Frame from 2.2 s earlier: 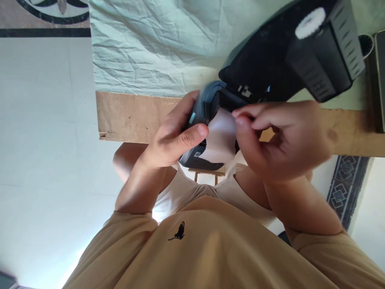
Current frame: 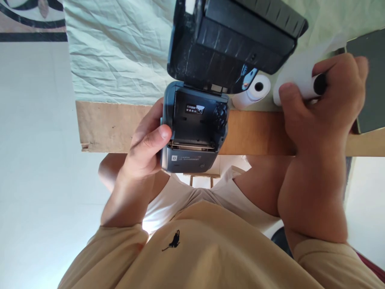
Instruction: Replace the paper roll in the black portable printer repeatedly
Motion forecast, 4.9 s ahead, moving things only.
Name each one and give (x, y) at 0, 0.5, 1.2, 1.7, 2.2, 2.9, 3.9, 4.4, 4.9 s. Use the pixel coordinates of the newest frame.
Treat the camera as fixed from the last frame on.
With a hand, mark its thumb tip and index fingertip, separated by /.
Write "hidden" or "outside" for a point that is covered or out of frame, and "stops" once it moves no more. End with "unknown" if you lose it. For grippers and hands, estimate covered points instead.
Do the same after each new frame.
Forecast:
thin white paper roll with wide black core: (301, 87) (306, 89) (306, 91) (298, 94) (258, 104) (178, 123) hidden hidden hidden
left hand: (155, 116)/(187, 100) (154, 128)/(190, 98) (154, 128)/(189, 104) (158, 127)/(190, 104) (164, 131)/(187, 103) (157, 132)/(187, 101) (175, 171)/(169, 82) (171, 159)/(181, 113) (181, 153)/(180, 105)
right hand: (275, 94)/(294, 83) (289, 96)/(298, 75) (294, 105)/(304, 61) (278, 106)/(290, 69) unknown

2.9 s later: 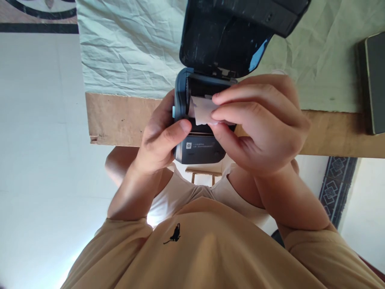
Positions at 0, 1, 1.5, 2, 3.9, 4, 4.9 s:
black portable printer: (203, 114) (211, 114) (208, 116) (206, 114) (209, 118) (209, 118) (210, 110)
left hand: (173, 123)/(202, 93) (185, 165)/(185, 72) (186, 151)/(194, 106) (198, 144)/(197, 96) (217, 125)/(216, 94) (224, 128)/(219, 98) (205, 118)/(201, 99)

